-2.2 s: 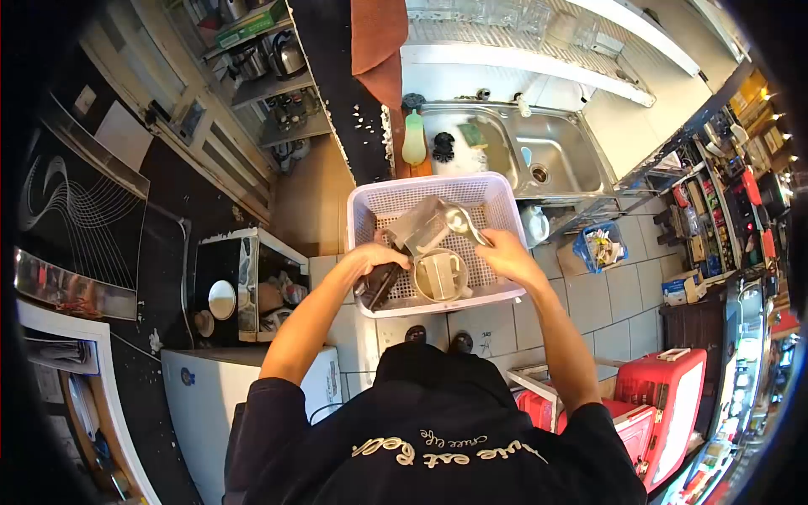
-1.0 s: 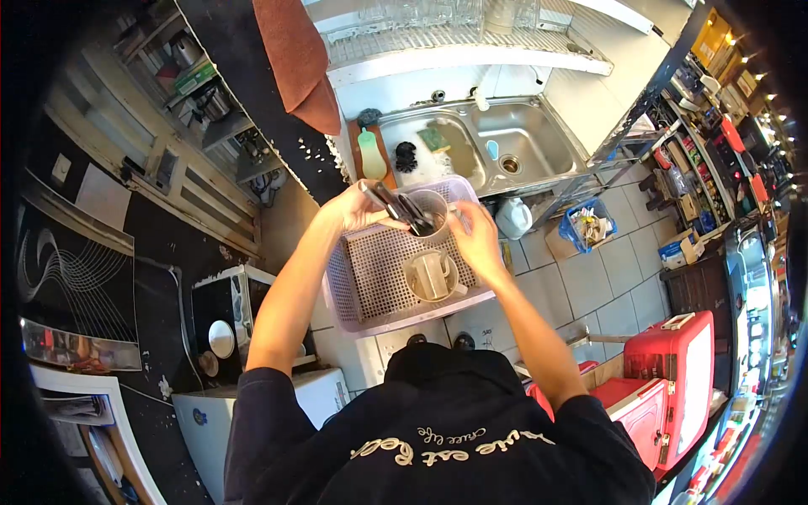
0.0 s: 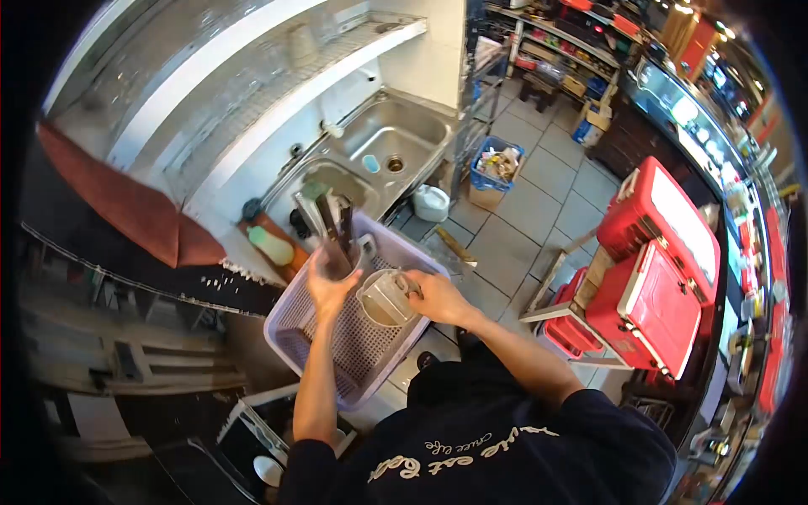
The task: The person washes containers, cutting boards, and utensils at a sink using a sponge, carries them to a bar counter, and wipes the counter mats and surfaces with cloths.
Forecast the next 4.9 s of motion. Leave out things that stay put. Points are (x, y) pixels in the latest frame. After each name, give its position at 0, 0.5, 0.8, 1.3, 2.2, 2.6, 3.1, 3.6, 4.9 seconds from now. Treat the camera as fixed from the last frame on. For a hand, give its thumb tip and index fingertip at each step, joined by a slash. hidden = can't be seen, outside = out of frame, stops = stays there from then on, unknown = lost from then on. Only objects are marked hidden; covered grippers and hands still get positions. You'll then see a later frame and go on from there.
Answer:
bunch of dark-handled knives and utensils: (328, 225) (391, 140) (498, 87) (564, 58) (659, 78) (683, 101) (703, 121) (726, 113) (741, 123)
translucent plastic utensil jug: (338, 259) (345, 216) (439, 156) (528, 100) (643, 87) (672, 108) (695, 125) (718, 117) (732, 127)
small metal strainer: hidden hidden (499, 147) (566, 100) (658, 96) (682, 114) hidden hidden hidden
plastic pitcher with nested measuring cup: (386, 298) (513, 198) (569, 163) (602, 131) (681, 152) (693, 151) (709, 148) (737, 137) (737, 135)
left hand: (361, 272)/(326, 248) (395, 223)/(353, 177) (489, 159)/(456, 117) (559, 102)/(542, 75) (652, 90)/(651, 79) (677, 109)/(676, 101) (697, 126)/(698, 117) (720, 115)/(721, 110) (736, 124)/(733, 119)
right hand: (418, 294)/(407, 277) (551, 202)/(544, 186) (596, 169)/(591, 160) (621, 134)/(618, 131) (689, 152)/(690, 155) (700, 153)/(700, 157) (712, 150)/(713, 152) (742, 138)/(741, 141) (742, 134)/(742, 140)

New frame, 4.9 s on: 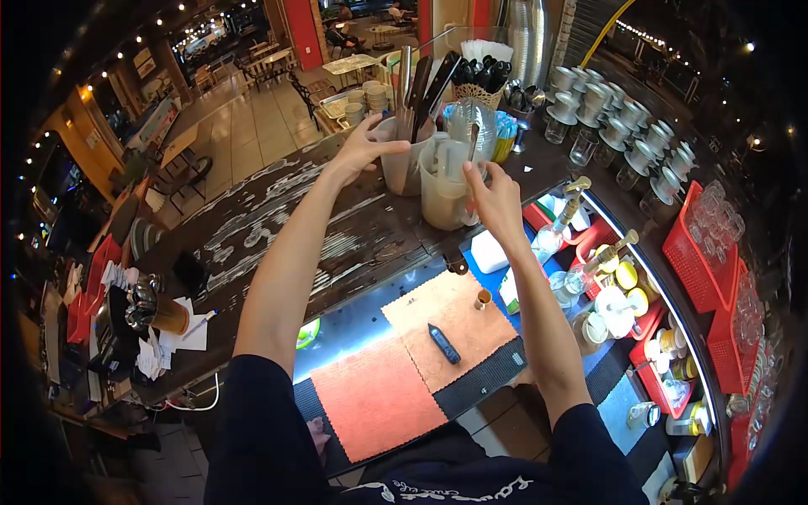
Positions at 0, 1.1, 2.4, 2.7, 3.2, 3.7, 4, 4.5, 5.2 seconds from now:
small purple rag: (317, 437) (317, 437) (317, 437) (317, 437) (314, 435) (351, 400) stops
salmon-pink cloth: (376, 398) (376, 398) (376, 398) (376, 398) (377, 396) (354, 407) stops
black handheld milk frother: (443, 343) (443, 343) (443, 343) (443, 343) (443, 343) (443, 343) (441, 340) (398, 337) hidden
left hand: (406, 147)/(382, 121) (395, 176)/(379, 143) (364, 201)/(369, 188) (362, 430)/(352, 420) (322, 452)/(300, 440) (342, 431)/(336, 420) (326, 436)/(318, 428) (322, 465)/(314, 457) outside
right hand: (470, 168)/(481, 174) (470, 201)/(482, 201) (490, 261)/(494, 253) (439, 392)/(446, 386) (436, 418)/(440, 413) (366, 434)/(363, 432) (431, 358)/(443, 345) (389, 352)/(387, 352) (345, 287)/(356, 281)

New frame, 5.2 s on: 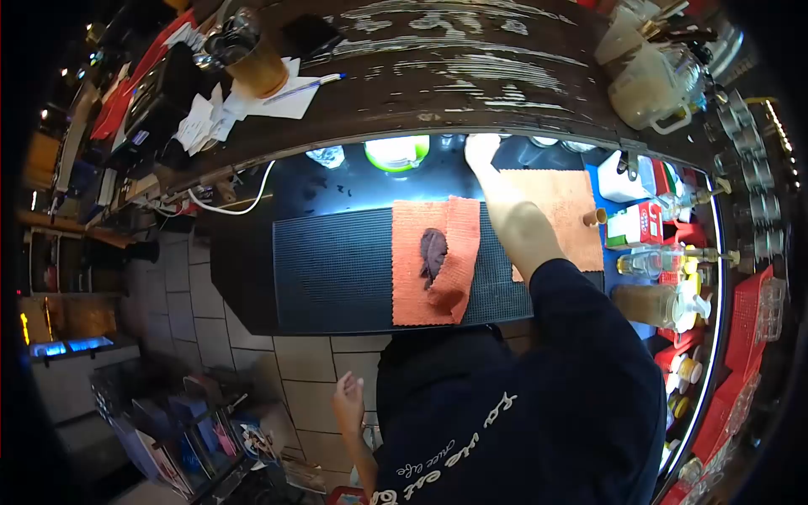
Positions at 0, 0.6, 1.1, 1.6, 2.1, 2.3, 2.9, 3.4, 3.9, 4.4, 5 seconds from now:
salmon-pink cloth: (434, 263) (434, 263) (434, 263) (434, 263) (434, 263) (434, 263) (432, 259) (401, 293) (408, 339) (486, 395) (564, 407)
light orange cloth: (558, 217) (558, 217) (558, 217) (558, 217) (554, 225) (534, 252) (513, 249) (437, 257) (432, 321) (527, 376) (589, 389)
small copper jigger: (595, 218) (599, 217) (588, 170) (562, 157) (562, 157) (562, 157) (562, 157) (562, 157) (562, 157) (562, 157) hidden
left hand: (362, 381)/(350, 372) (471, 311)/(474, 295) (518, 282)/(521, 273) (520, 284)/(522, 276) (520, 272)/(518, 269) (494, 310)/(492, 310) (453, 266)/(403, 244) (403, 255)/(385, 248) (427, 323)/(433, 280) (526, 373)/(531, 367) (599, 387)/(598, 382)
right hand: (470, 132)/(483, 132) (594, 212)/(607, 220) (578, 173)/(590, 169) (566, 183)/(582, 178) (598, 261)/(600, 261) (576, 264)/(575, 263) (509, 278)/(510, 270) (423, 284)/(445, 245) (437, 309)/(426, 297) (524, 388)/(553, 364) (637, 417)/(650, 428)

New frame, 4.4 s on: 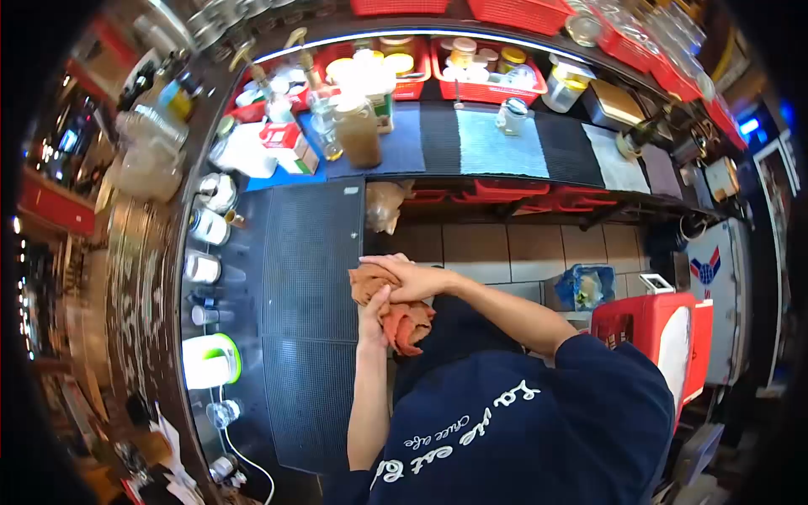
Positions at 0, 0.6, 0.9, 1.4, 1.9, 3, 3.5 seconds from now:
salmon-pink cloth: (405, 330) (449, 228) (454, 201) (443, 196) (438, 186) (466, 183) (469, 186)
light orange cloth: (383, 290) (425, 206) (430, 183) (421, 178) (423, 165) (461, 158) (464, 162)
small glass jar with metal lid: (511, 116) (511, 112) (518, 71) hidden hidden hidden hidden
light blue cloth: (500, 144) (500, 144) (500, 144) (500, 144) (500, 144) (509, 126) (496, 138)
left hand: (379, 292)/(385, 278) (422, 192)/(427, 188) (429, 167)/(430, 167) (419, 162)/(422, 162) (422, 152)/(425, 154) (470, 153)/(461, 147) (464, 149)/(465, 149)
right hand: (387, 299)/(367, 266) (504, 116)/(523, 96) (519, 69)/(533, 67) (485, 56)/(491, 55) (522, 123)/(532, 112) (519, 123)/(528, 109) (502, 146)/(501, 139)

